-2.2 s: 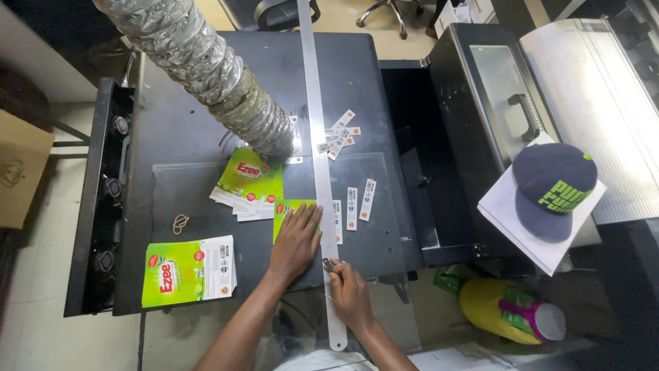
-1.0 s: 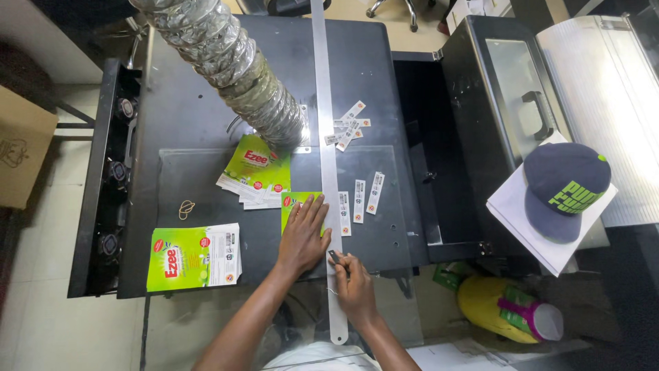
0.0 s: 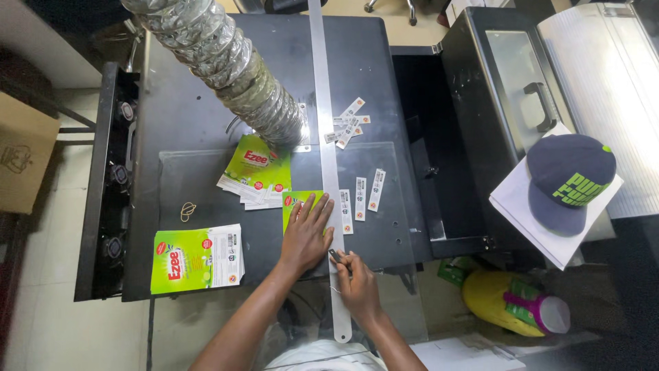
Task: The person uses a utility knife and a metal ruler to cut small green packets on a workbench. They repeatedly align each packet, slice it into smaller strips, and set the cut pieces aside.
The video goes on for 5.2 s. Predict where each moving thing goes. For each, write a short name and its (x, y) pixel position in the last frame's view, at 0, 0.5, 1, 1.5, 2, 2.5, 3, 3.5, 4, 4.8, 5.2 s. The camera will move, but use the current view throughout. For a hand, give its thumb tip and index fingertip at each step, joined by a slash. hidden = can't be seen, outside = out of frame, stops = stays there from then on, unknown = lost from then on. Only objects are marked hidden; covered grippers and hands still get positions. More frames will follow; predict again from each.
utility knife blade: (336, 257) (336, 255) (351, 231) (344, 200) (341, 203) (346, 233) (353, 232) (355, 191) (342, 247) stops
green Ezee packet: (307, 212) (307, 213) (306, 213) (307, 213) (307, 212) (307, 213) (307, 210) (307, 213) (306, 219) (265, 194) (263, 193)
white printed strip: (360, 199) (360, 199) (360, 199) (360, 199) (360, 199) (360, 199) (360, 199) (366, 185) stops
white printed strip: hidden hidden hidden hidden hidden (344, 210) (348, 216) (351, 200) (352, 193) stops
left hand: (333, 229)/(333, 201) (336, 230)/(334, 201) (335, 231)/(335, 204) (339, 253)/(335, 204) (338, 255)/(334, 202) (339, 255)/(335, 203) (342, 253)/(334, 199) (340, 256)/(334, 204) (333, 257)/(330, 202) (257, 200)/(273, 198) (211, 279)/(207, 247)
right hand: (341, 266)/(340, 266) (342, 265)/(339, 264) (351, 233)/(355, 221) (341, 205)/(341, 194) (339, 203)/(340, 195) (344, 245)/(343, 231) (358, 244)/(360, 244) (361, 199)/(360, 200) (345, 255)/(343, 254) (344, 256)/(342, 259) (345, 257)/(341, 260)

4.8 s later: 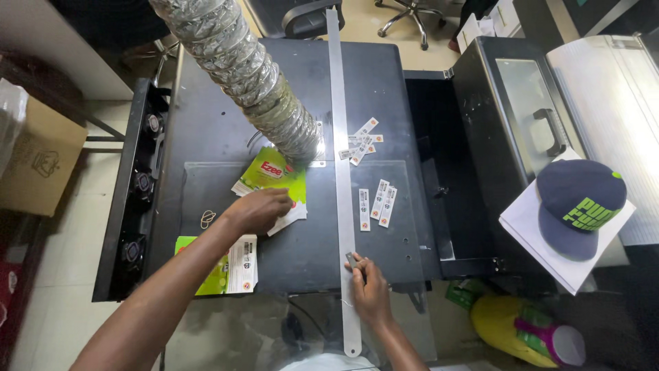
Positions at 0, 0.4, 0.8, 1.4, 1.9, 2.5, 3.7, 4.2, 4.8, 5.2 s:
green Ezee packet: (282, 206) (280, 206) (280, 206) (280, 206) (280, 206) (280, 206) (285, 195) (285, 189) (288, 185) (279, 191)
green Ezee packet: (216, 266) (216, 264) (216, 261) (319, 263) (323, 240) (327, 232) stops
loose pile of green packets: (269, 178) (269, 178) (269, 178) (269, 178) (269, 178) (269, 178) (273, 184) (278, 190) stops
left hand: (275, 212)/(289, 211) (227, 286)/(225, 254) (196, 299)/(208, 277) (311, 291)/(315, 283) (325, 267)/(334, 254) (332, 252)/(339, 233) (297, 198)/(259, 175) (313, 189)/(252, 172) (306, 199)/(263, 173) (340, 242)/(332, 220)

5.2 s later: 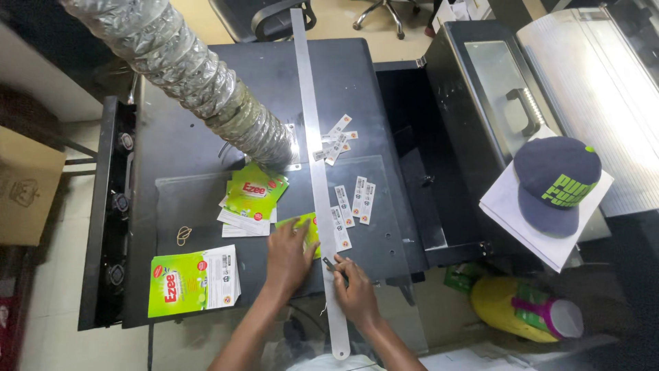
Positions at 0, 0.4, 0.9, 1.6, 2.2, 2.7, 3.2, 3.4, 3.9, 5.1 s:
left hand: (318, 243)/(308, 221) (305, 244)/(310, 221) (322, 247)/(318, 221) (322, 248)/(317, 220) (322, 247)/(318, 220) (322, 248)/(317, 220) (322, 249)/(317, 220) (322, 249)/(320, 221) (322, 267)/(321, 220) (321, 270)/(321, 216)
right hand: (338, 274)/(333, 271) (337, 275)/(335, 276) (333, 277)/(329, 277) (333, 276)/(331, 278) (332, 277)/(331, 278) (333, 275)/(333, 279) (333, 275)/(332, 280) (332, 276)/(332, 279) (334, 275)/(334, 277) (327, 213)/(328, 204)

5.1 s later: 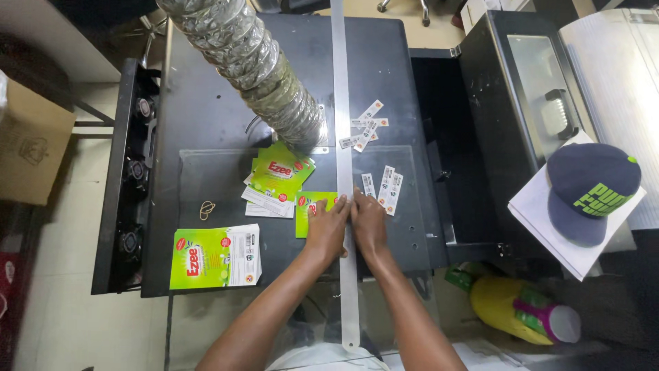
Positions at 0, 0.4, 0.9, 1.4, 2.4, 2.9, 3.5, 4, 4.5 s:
utility knife blade: hidden hidden (358, 243) (366, 233) (407, 221) (395, 203) (410, 231) (413, 236) (414, 236)
white printed strip: (394, 194) (394, 194) (394, 194) (394, 194) (394, 194) (378, 193) hidden hidden hidden
white printed strip: hidden hidden (363, 214) (363, 214) (363, 214) (363, 214) (385, 181) (382, 159) (374, 127)
left hand: (344, 257)/(347, 203) (345, 258)/(348, 204) (344, 258)/(348, 201) (343, 259)/(346, 205) (343, 257)/(346, 205) (349, 241)/(348, 205) (378, 198)/(379, 168) (390, 209)/(383, 202) (368, 151)/(368, 143)
right hand: (353, 200)/(354, 191) (354, 214)/(352, 205) (356, 255)/(353, 246) (364, 240)/(367, 225) (413, 224)/(408, 223) (397, 197)/(393, 200) (417, 236)/(412, 239) (419, 240)/(414, 243) (421, 244)/(415, 243)

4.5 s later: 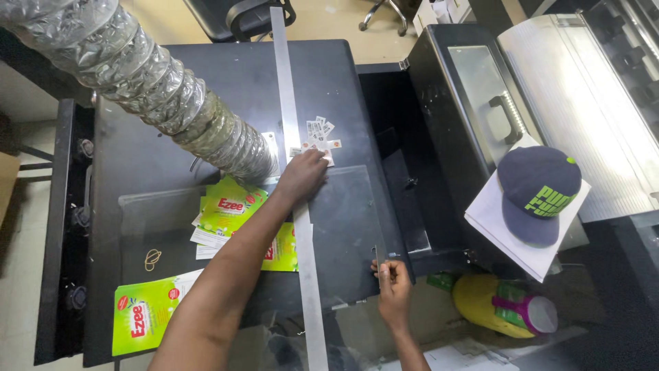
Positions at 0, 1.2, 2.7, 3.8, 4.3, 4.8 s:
long metal ruler: (297, 170) (296, 190) (295, 197) stops
utility knife blade: (377, 260) (308, 294) (308, 294) (309, 294) (310, 293) (316, 290)
green Ezee packet: (276, 247) (275, 254) (221, 217) stops
green Ezee packet: (160, 311) (160, 311) (160, 311) (169, 308) (216, 312) (272, 289)
left hand: (325, 176)/(324, 168) (272, 275)/(247, 263) (186, 278)/(176, 253) (162, 300)/(157, 277) (209, 286)/(211, 281) (280, 277)/(279, 267)
right hand: (384, 268)/(379, 267) (314, 303)/(310, 303) (314, 305)/(313, 310) (316, 304)/(314, 306) (316, 304)/(316, 305) (321, 300)/(318, 299)

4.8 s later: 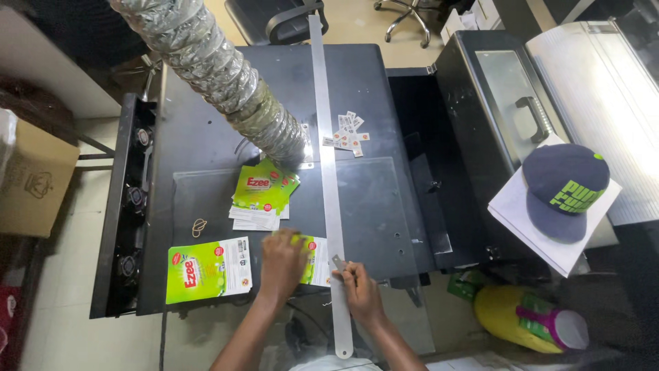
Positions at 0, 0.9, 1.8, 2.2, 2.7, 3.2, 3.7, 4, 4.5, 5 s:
utility knife blade: (340, 265) (333, 269) (334, 266) (333, 267) (334, 264) (334, 265) (334, 267) (334, 266) (351, 261) (342, 207)
green Ezee packet: (300, 260) (312, 221) stops
left hand: (307, 250)/(306, 241) (330, 239)/(328, 212) (330, 239)/(328, 213) (330, 239)/(328, 213) (331, 240)/(328, 213) (334, 244)/(332, 211) (333, 244)/(331, 211) (333, 245)/(332, 211) (337, 264)/(332, 210) (337, 263)/(331, 210)
right hand: (344, 273)/(341, 274) (341, 275)/(339, 277) (342, 273)/(340, 275) (340, 274)/(339, 277) (341, 273)/(339, 275) (342, 274)/(341, 277) (342, 274)/(341, 276) (341, 275)/(341, 277) (355, 265)/(353, 267) (342, 210)/(344, 204)

